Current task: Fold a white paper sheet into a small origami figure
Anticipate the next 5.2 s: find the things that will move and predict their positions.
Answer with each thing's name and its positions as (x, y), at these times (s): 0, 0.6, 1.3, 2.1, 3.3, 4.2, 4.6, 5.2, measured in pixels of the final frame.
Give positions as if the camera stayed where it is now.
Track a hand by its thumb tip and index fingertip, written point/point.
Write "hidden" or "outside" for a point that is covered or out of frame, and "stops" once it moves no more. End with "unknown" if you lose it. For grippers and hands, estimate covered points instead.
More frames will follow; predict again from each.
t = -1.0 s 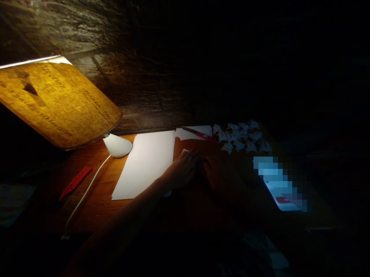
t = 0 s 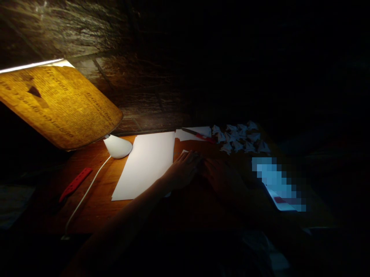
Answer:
left hand: (195, 169)/(203, 157) (194, 169)/(203, 157) (195, 169)/(204, 159) (195, 171)/(204, 159) (185, 161)/(187, 151) (179, 161)/(188, 152) (197, 171)/(203, 162) (197, 172)/(202, 165)
right hand: (206, 172)/(203, 163) (223, 166)/(209, 159) (223, 165)/(212, 162) (203, 176)/(205, 163) (204, 174)/(202, 163) (207, 172)/(202, 165) (206, 169)/(204, 160) (202, 169)/(203, 158)

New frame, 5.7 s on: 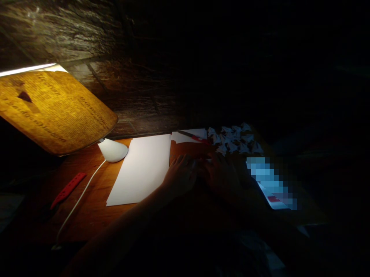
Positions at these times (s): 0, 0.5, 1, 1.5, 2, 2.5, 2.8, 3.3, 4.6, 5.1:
small folded white paper: hidden (196, 168) (196, 168) (196, 168) (194, 170) (191, 169) (195, 179) (195, 180) (186, 169) (182, 159)
left hand: (193, 173)/(195, 165) (191, 174)/(186, 164) (192, 174)/(183, 165) (191, 171)/(183, 162) (188, 170)/(185, 160) (185, 158)/(181, 157) (190, 161)/(186, 165) (189, 162)/(182, 167) (180, 158)/(178, 160) (169, 149)/(167, 152)
right hand: (201, 168)/(201, 159) (214, 165)/(212, 161) (214, 168)/(213, 161) (213, 168)/(213, 161) (209, 165)/(211, 158) (197, 165)/(194, 164) (193, 168)/(195, 172) (195, 167)/(195, 171) (200, 162)/(199, 165) (205, 154)/(205, 158)

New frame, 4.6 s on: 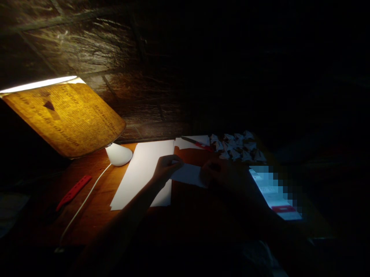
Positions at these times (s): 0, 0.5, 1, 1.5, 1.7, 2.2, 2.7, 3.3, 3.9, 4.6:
small folded white paper: (190, 175) (186, 165) (186, 167) (187, 165) (188, 166) (188, 168) (190, 165) (195, 163) (197, 167) (197, 166)
left hand: (183, 164)/(181, 166) (174, 155)/(171, 157) (177, 155)/(174, 158) (172, 154)/(170, 157) (172, 155)/(170, 157) (174, 155)/(172, 158) (175, 152)/(179, 154) (189, 163)/(187, 166) (192, 167)/(187, 168) (188, 163)/(186, 162)
right hand: (204, 168)/(203, 171) (208, 160)/(208, 164) (207, 159)/(208, 163) (208, 158)/(208, 163) (207, 158)/(209, 164) (211, 156)/(209, 163) (201, 167)/(203, 168) (202, 166)/(203, 167) (203, 164)/(207, 166) (206, 163)/(205, 164)

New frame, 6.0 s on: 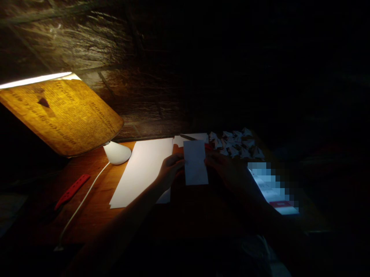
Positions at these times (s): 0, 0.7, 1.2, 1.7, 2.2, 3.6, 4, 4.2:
small folded white paper: (195, 162) (195, 163) (196, 164) (198, 166) (196, 164) (190, 172) stops
left hand: (186, 161)/(186, 160) (187, 162)/(185, 162) (188, 162)/(188, 159) (190, 165)/(189, 161) (183, 162)/(188, 161) (194, 167)/(188, 171) stops

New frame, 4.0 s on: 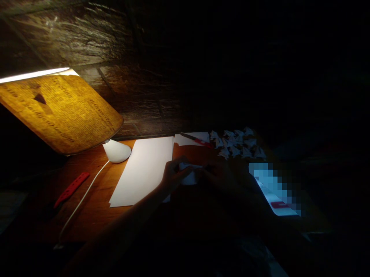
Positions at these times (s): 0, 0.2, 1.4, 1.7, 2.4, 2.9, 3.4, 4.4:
left hand: (195, 167)/(189, 169) (194, 167)/(189, 170) (195, 168)/(190, 171) (196, 169)/(190, 171) (191, 166)/(189, 166) (190, 164)/(187, 167) (188, 164)/(185, 168) (193, 166)/(186, 172)

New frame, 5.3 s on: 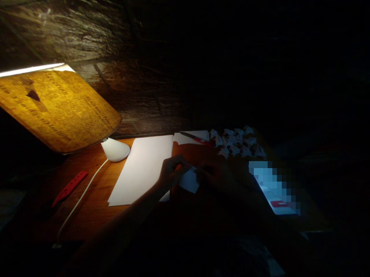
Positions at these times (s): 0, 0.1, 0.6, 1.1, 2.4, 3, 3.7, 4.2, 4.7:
small folded white paper: (190, 179) (190, 179) (192, 181) (193, 180) (197, 176) (195, 171) (195, 168) (195, 165) (191, 166)
left hand: (192, 165)/(185, 170) (193, 165)/(185, 171) (194, 166)/(189, 171) (196, 167)/(188, 175) (194, 166)/(186, 175) (187, 157)/(182, 170) (191, 161)/(183, 170) (190, 159)/(182, 169) (187, 156)/(179, 166)
right hand: (196, 170)/(197, 175) (196, 169)/(198, 175) (196, 169)/(199, 174) (196, 170)/(200, 173) (204, 155)/(204, 167) (198, 163)/(206, 170) (199, 162)/(205, 169) (201, 159)/(207, 167) (196, 164)/(203, 171)

